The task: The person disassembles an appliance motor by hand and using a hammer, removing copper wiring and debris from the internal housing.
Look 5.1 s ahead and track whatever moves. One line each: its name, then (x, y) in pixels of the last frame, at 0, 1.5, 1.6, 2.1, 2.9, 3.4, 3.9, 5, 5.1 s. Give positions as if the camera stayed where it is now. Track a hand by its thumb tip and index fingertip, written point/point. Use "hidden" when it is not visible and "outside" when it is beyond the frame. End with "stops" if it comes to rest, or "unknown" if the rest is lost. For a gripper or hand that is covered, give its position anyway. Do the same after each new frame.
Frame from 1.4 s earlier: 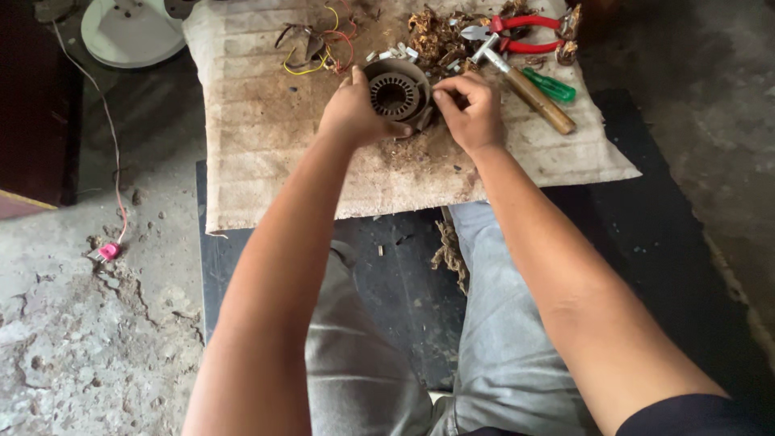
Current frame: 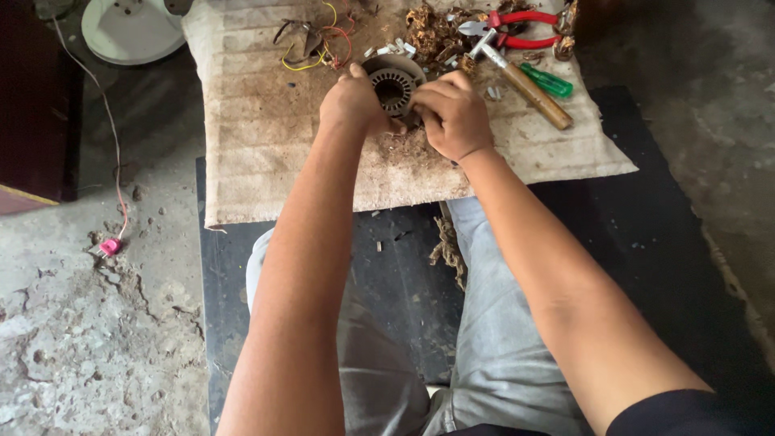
left hand: (402, 133)/(346, 60) (430, 122)/(416, 103) (425, 105)/(418, 104) (393, 111)/(401, 111) (383, 92)/(381, 93) (383, 123)/(384, 113) (386, 146)/(395, 106) (386, 133)/(379, 97) (382, 125)/(375, 103)
right hand: (420, 106)/(415, 103) (441, 102)/(427, 94) (443, 101)/(429, 91) (452, 89)/(447, 82) (446, 95)/(438, 93) (422, 97)/(418, 87) (399, 114)/(403, 98) (403, 110)/(403, 102) (400, 107)/(406, 99)

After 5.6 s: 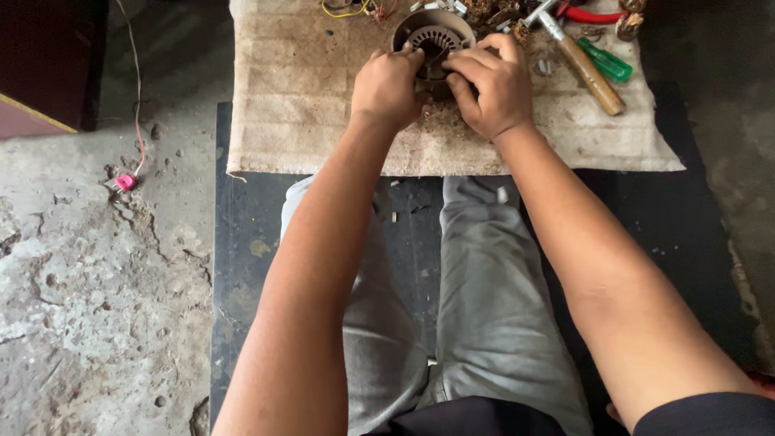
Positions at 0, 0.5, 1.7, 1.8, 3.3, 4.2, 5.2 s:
left hand: (423, 97)/(419, 64) (423, 99)/(417, 69) (467, 39)/(459, 36) (463, 38)/(455, 33) (446, 105)/(425, 54) (442, 93)/(426, 52) (444, 98)/(427, 52)
right hand: (445, 77)/(447, 67) (446, 81)/(447, 68) (480, 52)/(476, 35) (477, 54)/(476, 41) (453, 67)/(452, 64) (444, 76)/(451, 62) (465, 57)/(459, 57)

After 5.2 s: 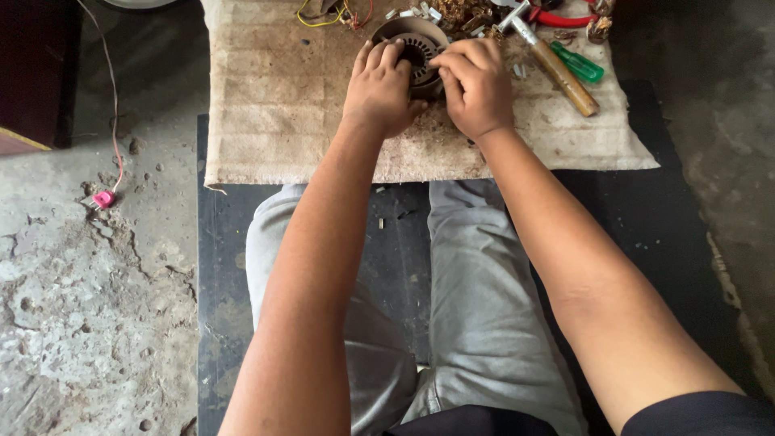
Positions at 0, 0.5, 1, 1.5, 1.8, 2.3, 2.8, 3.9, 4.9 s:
right hand: (442, 66)/(436, 66) (425, 88)/(426, 74) (421, 84)/(426, 64) (429, 83)/(437, 64) (425, 81)/(440, 75) (431, 82)/(437, 67) (419, 85)/(426, 53) (420, 85)/(428, 58) (400, 63)/(415, 46)

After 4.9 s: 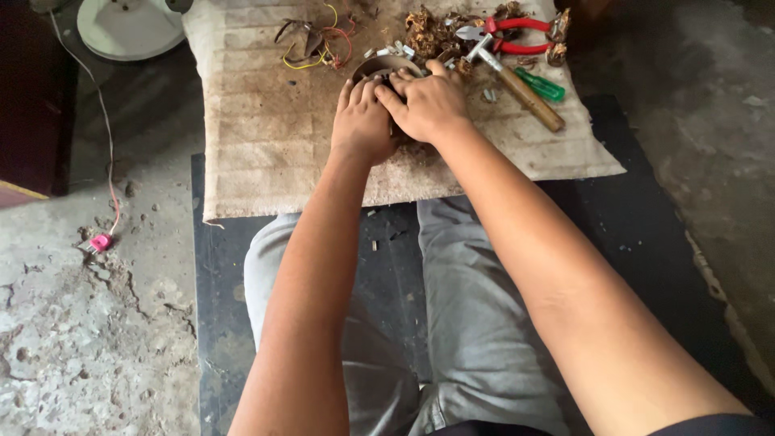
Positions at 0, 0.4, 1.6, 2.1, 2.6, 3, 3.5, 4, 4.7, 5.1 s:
left hand: (398, 130)/(383, 78) (398, 130)/(387, 88) (399, 142)/(387, 89) (398, 139)/(386, 91) (394, 136)/(388, 89) (395, 137)/(389, 94) (397, 139)/(391, 93) (402, 138)/(389, 90) (399, 137)/(391, 90) (409, 128)/(398, 87)
right hand: (381, 93)/(394, 77) (401, 104)/(405, 88) (405, 100)/(413, 85) (403, 104)/(407, 80) (403, 108)/(405, 88) (399, 118)/(403, 91) (400, 114)/(402, 88) (401, 118)/(409, 94) (404, 116)/(411, 93) (407, 117)/(414, 94)

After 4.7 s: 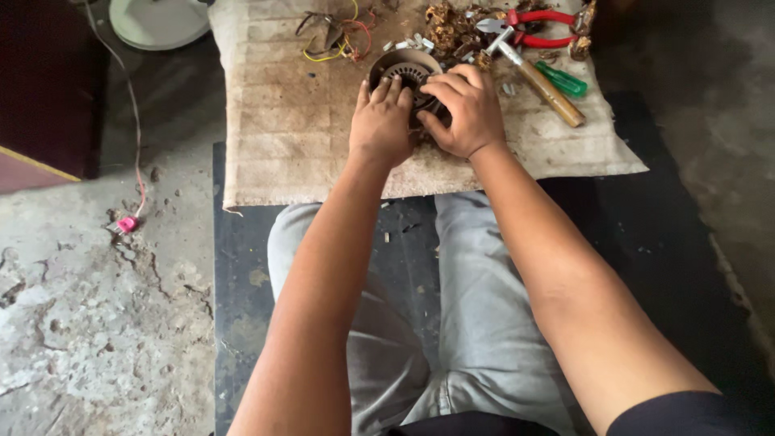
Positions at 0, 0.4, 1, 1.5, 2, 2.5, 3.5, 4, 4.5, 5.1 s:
left hand: (412, 134)/(405, 85) (422, 124)/(412, 82) (415, 127)/(410, 81) (410, 125)/(415, 86) (415, 131)/(408, 89) (414, 135)/(399, 48) (421, 133)/(395, 61) (424, 135)/(396, 60) (426, 134)/(397, 62) (381, 56)/(343, 44)
right hand: (417, 113)/(426, 89) (421, 113)/(429, 90) (418, 115)/(428, 93) (419, 115)/(429, 92) (419, 119)/(429, 93) (419, 121)/(425, 98) (417, 116)/(418, 92) (418, 116)/(418, 95) (421, 112)/(421, 95) (440, 95)/(442, 60)

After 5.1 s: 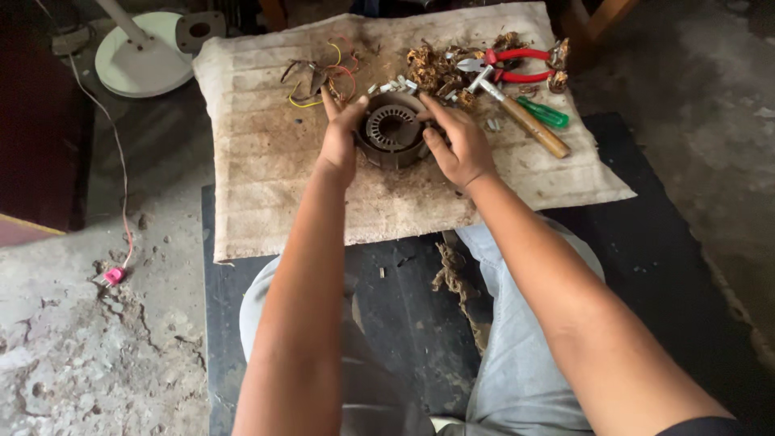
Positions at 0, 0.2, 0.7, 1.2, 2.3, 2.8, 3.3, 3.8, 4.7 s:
left hand: (361, 96)/(325, 86) (357, 92)/(339, 77) (403, 125)/(377, 102) (402, 133)/(376, 103) (390, 141)/(376, 103) stops
right hand: (420, 130)/(420, 97) (411, 144)/(406, 111) (401, 156)/(405, 137) (404, 143)/(404, 120) (403, 144)/(400, 122) (403, 144)/(403, 126) (403, 142)/(403, 124) (403, 141)/(403, 124) (394, 143)/(403, 123)

